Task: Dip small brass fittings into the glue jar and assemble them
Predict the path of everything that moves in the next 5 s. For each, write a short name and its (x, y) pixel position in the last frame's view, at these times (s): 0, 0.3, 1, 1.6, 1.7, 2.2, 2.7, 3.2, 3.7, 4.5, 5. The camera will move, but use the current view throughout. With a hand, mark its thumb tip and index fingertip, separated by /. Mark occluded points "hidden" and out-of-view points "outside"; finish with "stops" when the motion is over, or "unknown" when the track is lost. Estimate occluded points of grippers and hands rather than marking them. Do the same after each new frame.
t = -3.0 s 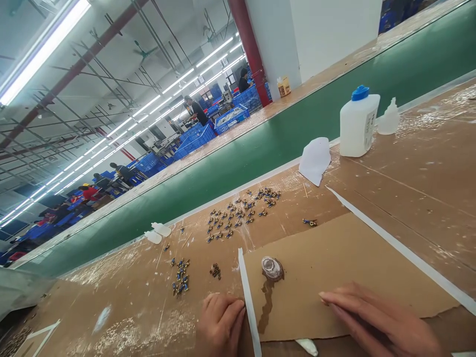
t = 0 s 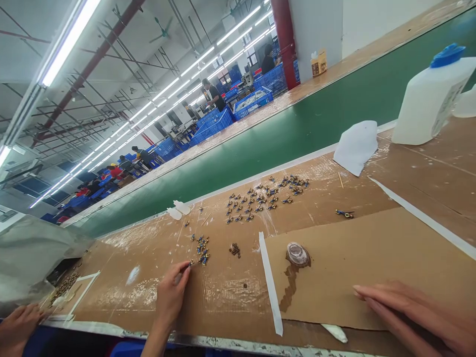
small blue and brass fitting: (193, 263) (199, 274) (214, 294) (221, 293) (221, 294) (220, 294) (220, 296) (223, 298) (275, 268) (296, 242) (296, 241)
left hand: (191, 269)/(191, 264) (196, 280)/(194, 274) (209, 290)/(211, 291) (218, 296)/(214, 290) (217, 296)/(214, 291) (217, 297)/(214, 292) (219, 297)/(214, 295) (222, 299)/(218, 297) (282, 264)/(272, 263) (300, 242)/(290, 242) (299, 241)/(290, 243)

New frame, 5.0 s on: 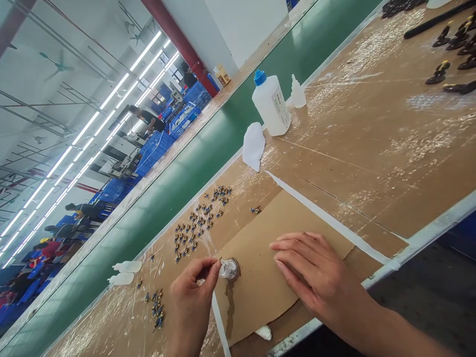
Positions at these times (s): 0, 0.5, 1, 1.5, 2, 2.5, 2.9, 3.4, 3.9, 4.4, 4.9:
small blue and brass fitting: (221, 262) (191, 300) (191, 331) (194, 331) (194, 328) stops
left hand: (220, 262)/(219, 265) (193, 302)/(186, 301) (189, 333)/(185, 333) (191, 333)/(188, 333) (192, 332)/(190, 333) (192, 333)/(190, 333) (192, 334)/(190, 333) (194, 333)/(192, 332) (195, 330)/(193, 333) (194, 328)/(195, 332) (194, 330)/(197, 332)
right hand: (282, 258)/(275, 263) (283, 260)/(276, 263) (269, 285)/(261, 283) (270, 282)/(262, 281) (269, 281)/(263, 281) (269, 280)/(262, 280) (270, 281)/(263, 281) (269, 280)/(260, 279) (265, 299)/(256, 299) outside/(205, 350) outside/(204, 352)

